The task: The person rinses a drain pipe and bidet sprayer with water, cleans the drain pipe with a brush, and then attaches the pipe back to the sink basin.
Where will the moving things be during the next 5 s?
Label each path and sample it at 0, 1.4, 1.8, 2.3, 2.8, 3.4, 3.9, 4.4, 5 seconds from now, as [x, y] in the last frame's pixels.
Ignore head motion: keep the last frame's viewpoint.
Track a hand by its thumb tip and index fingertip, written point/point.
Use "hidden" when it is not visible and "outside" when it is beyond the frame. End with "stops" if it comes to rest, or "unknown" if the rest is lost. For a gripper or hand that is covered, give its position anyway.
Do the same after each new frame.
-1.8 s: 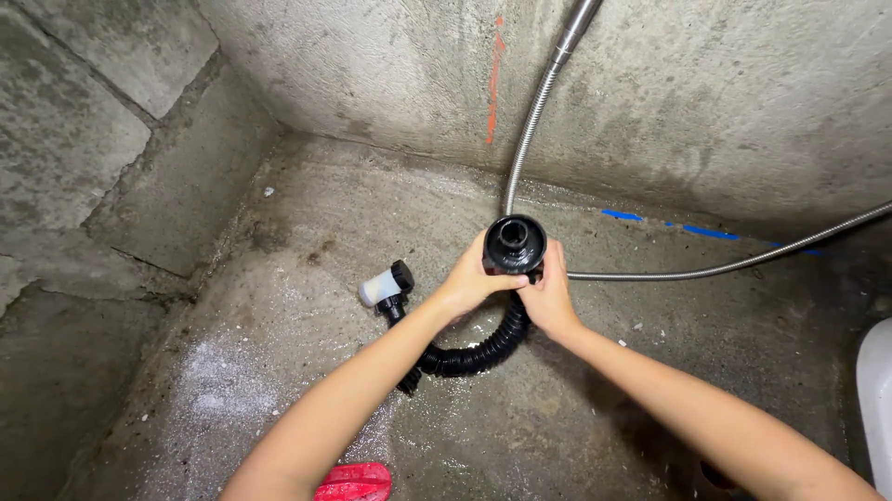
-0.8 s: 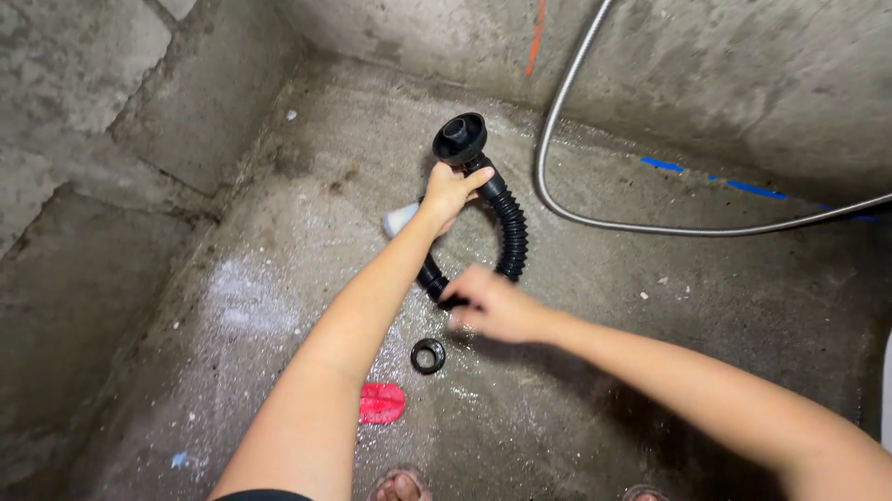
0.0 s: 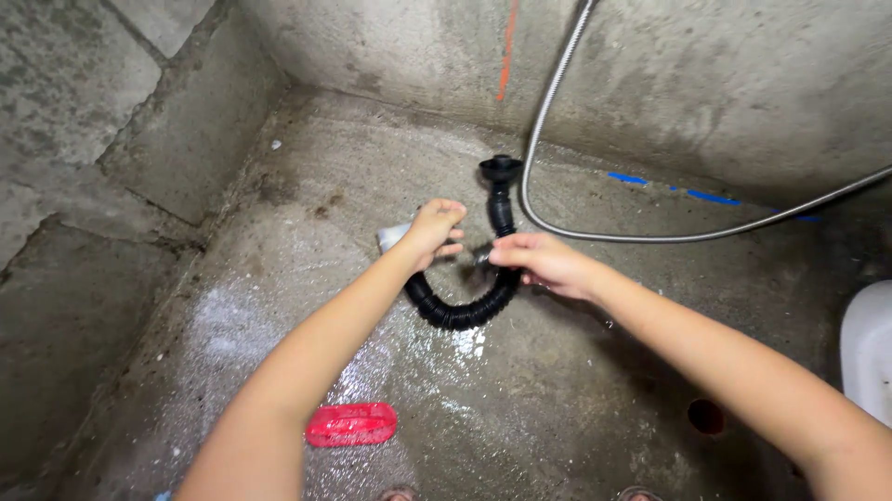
black corrugated drain pipe with white trap: [463, 316] [476, 318] [483, 321] [477, 316] [476, 324] [469, 322] [485, 280] [532, 187] outside
black rubber gasket ring: [485, 257] [475, 141] [498, 129] [502, 134] [497, 163] [503, 155] [509, 80] outside outside
left hand: [463, 212]/[460, 208] [463, 182]/[469, 136] [480, 171]/[503, 147] [474, 195]/[494, 176] [471, 189]/[472, 183] [473, 177]/[481, 176] [478, 101]/[487, 102] outside outside
right hand: [495, 260]/[492, 254] [503, 173]/[497, 186] [503, 169]/[488, 182] [509, 162]/[498, 179] [507, 176]/[501, 189] [511, 170]/[500, 182] [505, 152]/[523, 94] outside outside

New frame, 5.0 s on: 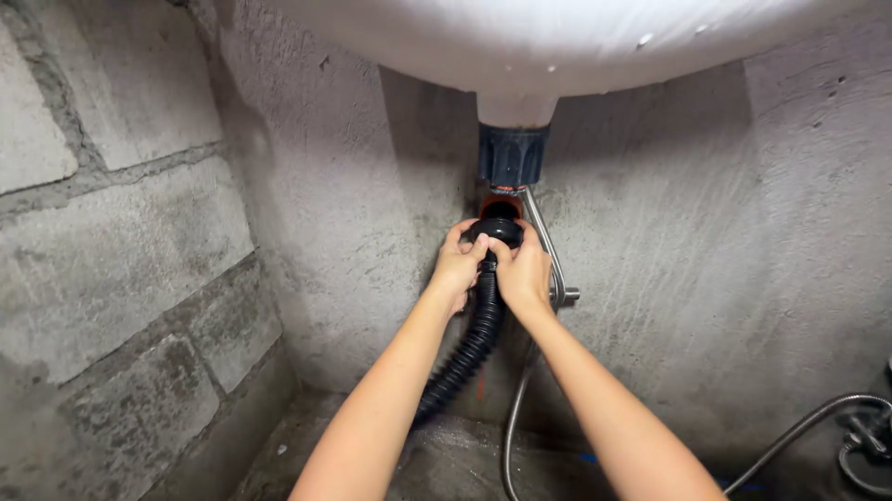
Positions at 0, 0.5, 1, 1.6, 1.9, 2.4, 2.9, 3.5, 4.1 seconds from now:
black corrugated drain pipe with white trap: [449, 379] [464, 293] [431, 301] [462, 293] [429, 410] [454, 279] [427, 377] [407, 304] [430, 316]
left hand: [487, 236]/[481, 223] [489, 206]/[475, 210] [514, 257]/[478, 225] [507, 242]/[481, 238] [510, 231]/[479, 213] [511, 239]/[488, 216] [501, 239]/[480, 216] [416, 345]/[401, 307] [400, 357]/[414, 312]
right hand: [489, 240]/[516, 224] [499, 211]/[531, 208] [501, 198]/[523, 199] [510, 224]/[508, 214] [510, 222]/[518, 205] [507, 237]/[491, 240] [502, 244]/[486, 244] [470, 296]/[470, 285] [471, 224]/[485, 219]

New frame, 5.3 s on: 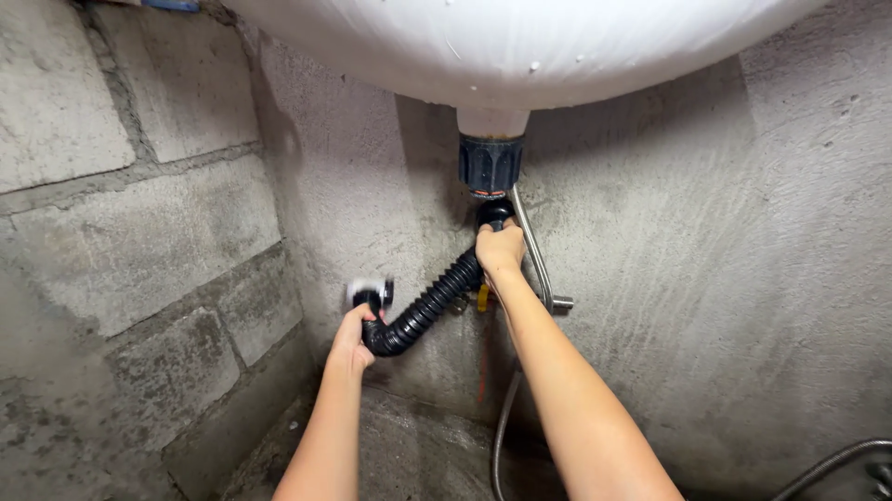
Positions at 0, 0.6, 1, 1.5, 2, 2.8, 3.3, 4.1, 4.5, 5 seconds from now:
black corrugated drain pipe with white trap: [425, 309] [434, 329] [421, 337] [380, 331] [360, 333] [401, 337] [460, 384] [575, 346] [593, 326] [594, 330]
left hand: [373, 315]/[376, 309] [442, 282]/[435, 259] [427, 283]/[415, 263] [441, 320]/[457, 343] [402, 374]/[437, 387] [461, 355]/[516, 397] [476, 285]/[456, 242] [486, 274]/[483, 245] [499, 262]/[474, 228] [464, 254]/[462, 221]
right hand: [485, 227]/[498, 220] [479, 227]/[493, 222] [478, 228]/[493, 224] [472, 225]/[486, 224] [480, 217]/[486, 226] [522, 363]/[522, 329] [544, 300]/[536, 289] [500, 272]/[506, 211] [502, 261]/[499, 204] [497, 256]/[504, 198]

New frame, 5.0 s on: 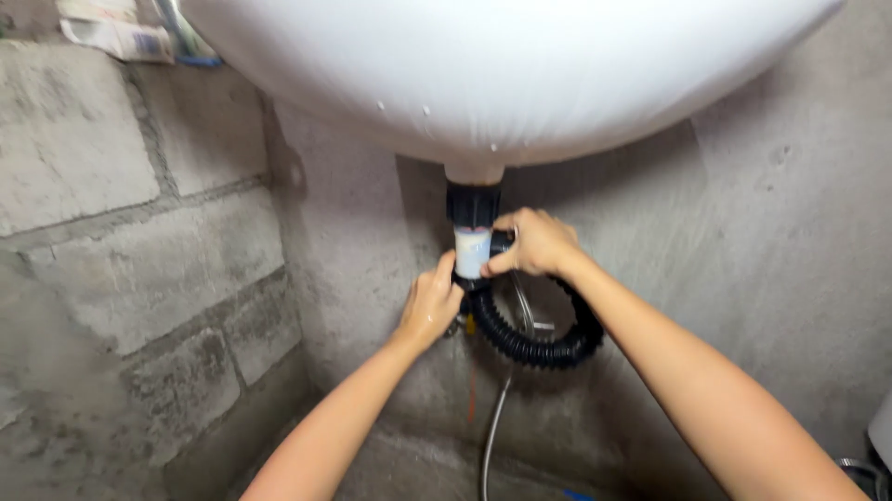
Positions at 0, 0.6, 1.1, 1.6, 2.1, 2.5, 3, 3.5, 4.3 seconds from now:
black corrugated drain pipe with white trap: [574, 349] [573, 363] [582, 354] [559, 347] [597, 316] [590, 319] [588, 340] [572, 342] [579, 343]
left hand: [458, 279]/[457, 249] [464, 286]/[459, 263] [464, 285]/[451, 263] [474, 291]/[467, 289] [461, 301]/[458, 282] [464, 255]/[468, 223] [473, 260]/[482, 238] [466, 261]/[475, 236] [465, 262]/[479, 239]
right hand: [486, 279]/[494, 230] [486, 281]/[499, 241] [502, 258]/[511, 223] [559, 284]/[572, 251] [470, 329]/[478, 285] [466, 295]/[470, 278] [483, 275]/[489, 253] [468, 276]/[486, 248] [467, 274]/[492, 252]

